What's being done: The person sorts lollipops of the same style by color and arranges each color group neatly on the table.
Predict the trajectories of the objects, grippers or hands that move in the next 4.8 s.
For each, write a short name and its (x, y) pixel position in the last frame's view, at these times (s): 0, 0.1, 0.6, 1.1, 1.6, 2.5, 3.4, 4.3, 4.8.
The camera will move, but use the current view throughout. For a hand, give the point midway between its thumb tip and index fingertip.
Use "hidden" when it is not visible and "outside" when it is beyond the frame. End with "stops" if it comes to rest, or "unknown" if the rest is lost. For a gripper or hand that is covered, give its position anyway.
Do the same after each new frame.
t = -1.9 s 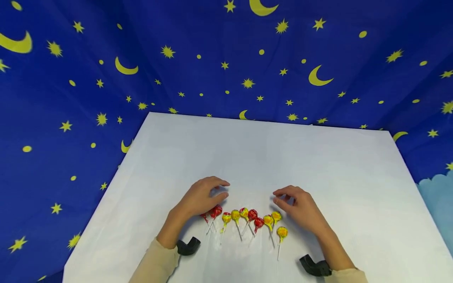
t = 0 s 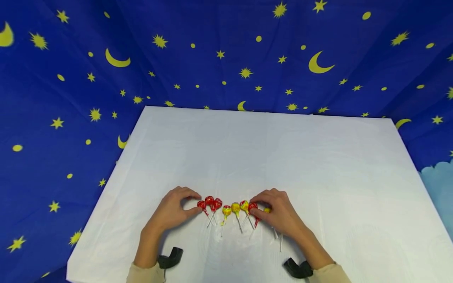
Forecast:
red lollipop: (201, 205) (202, 205) (202, 205) (199, 202) (204, 181) (235, 152) (256, 138) (266, 128) (267, 127)
left hand: (199, 205) (200, 206) (200, 207) (198, 203) (203, 183) (234, 153) (255, 139) (265, 130) (265, 127)

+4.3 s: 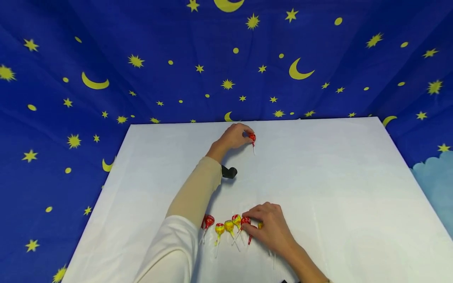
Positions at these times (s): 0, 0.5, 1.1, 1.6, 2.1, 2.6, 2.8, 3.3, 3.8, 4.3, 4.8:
left hand: (252, 138) (252, 135) (242, 138) (225, 143) (211, 154) (204, 160) (202, 166) (198, 186) (196, 208) (198, 220) (200, 219)

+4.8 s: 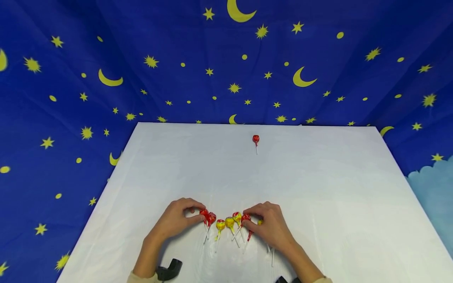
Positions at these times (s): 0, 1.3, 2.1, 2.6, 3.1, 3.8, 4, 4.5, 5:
red lollipop: (246, 218) (254, 202) (263, 175) (265, 165) (266, 158) (267, 147) (267, 146) (266, 142) (263, 140)
right hand: (241, 219) (250, 203) (262, 175) (264, 164) (264, 158) (266, 146) (266, 144) (265, 140) (263, 139)

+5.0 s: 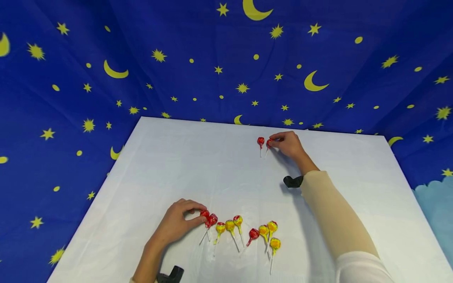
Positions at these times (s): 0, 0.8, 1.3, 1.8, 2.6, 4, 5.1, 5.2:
red lollipop: (205, 214) (205, 214) (205, 214) (205, 214) (205, 214) (205, 214) (206, 207) (207, 205)
right hand: (269, 141) (267, 140) (271, 140) (267, 153) (265, 183) (250, 231) (251, 235) (252, 235)

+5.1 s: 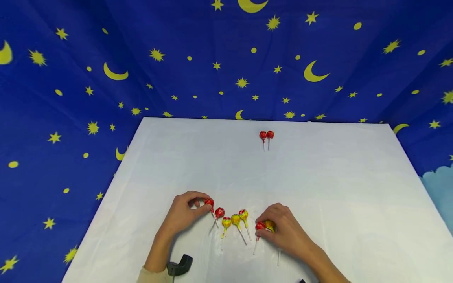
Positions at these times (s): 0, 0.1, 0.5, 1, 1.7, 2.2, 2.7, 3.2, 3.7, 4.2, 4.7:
red lollipop: (210, 203) (211, 201) (222, 189) (238, 171) (247, 153) (252, 147) (252, 139) (255, 136) stops
left hand: (209, 204) (210, 202) (221, 191) (236, 172) (245, 152) (251, 147) (252, 139) (254, 135) (256, 134) (252, 132) (245, 145)

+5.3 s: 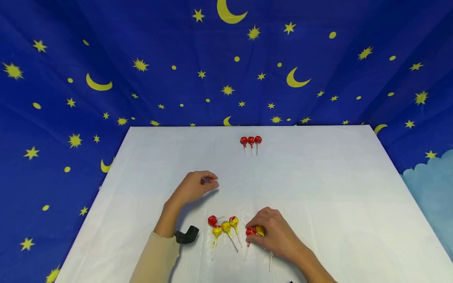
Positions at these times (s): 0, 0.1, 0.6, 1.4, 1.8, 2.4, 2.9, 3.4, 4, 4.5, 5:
red lollipop: (251, 231) (251, 231) (251, 231) (251, 231) (251, 231) (251, 231) (249, 229) (255, 212) (263, 193) (266, 177) (266, 165)
left hand: (216, 184) (213, 192) (209, 211) (211, 222) (212, 222) (214, 224) (213, 224) stops
right hand: (245, 235) (245, 235) (245, 235) (244, 234) (245, 235) (245, 233) (244, 232) (250, 214) (259, 195) (262, 177) (264, 165)

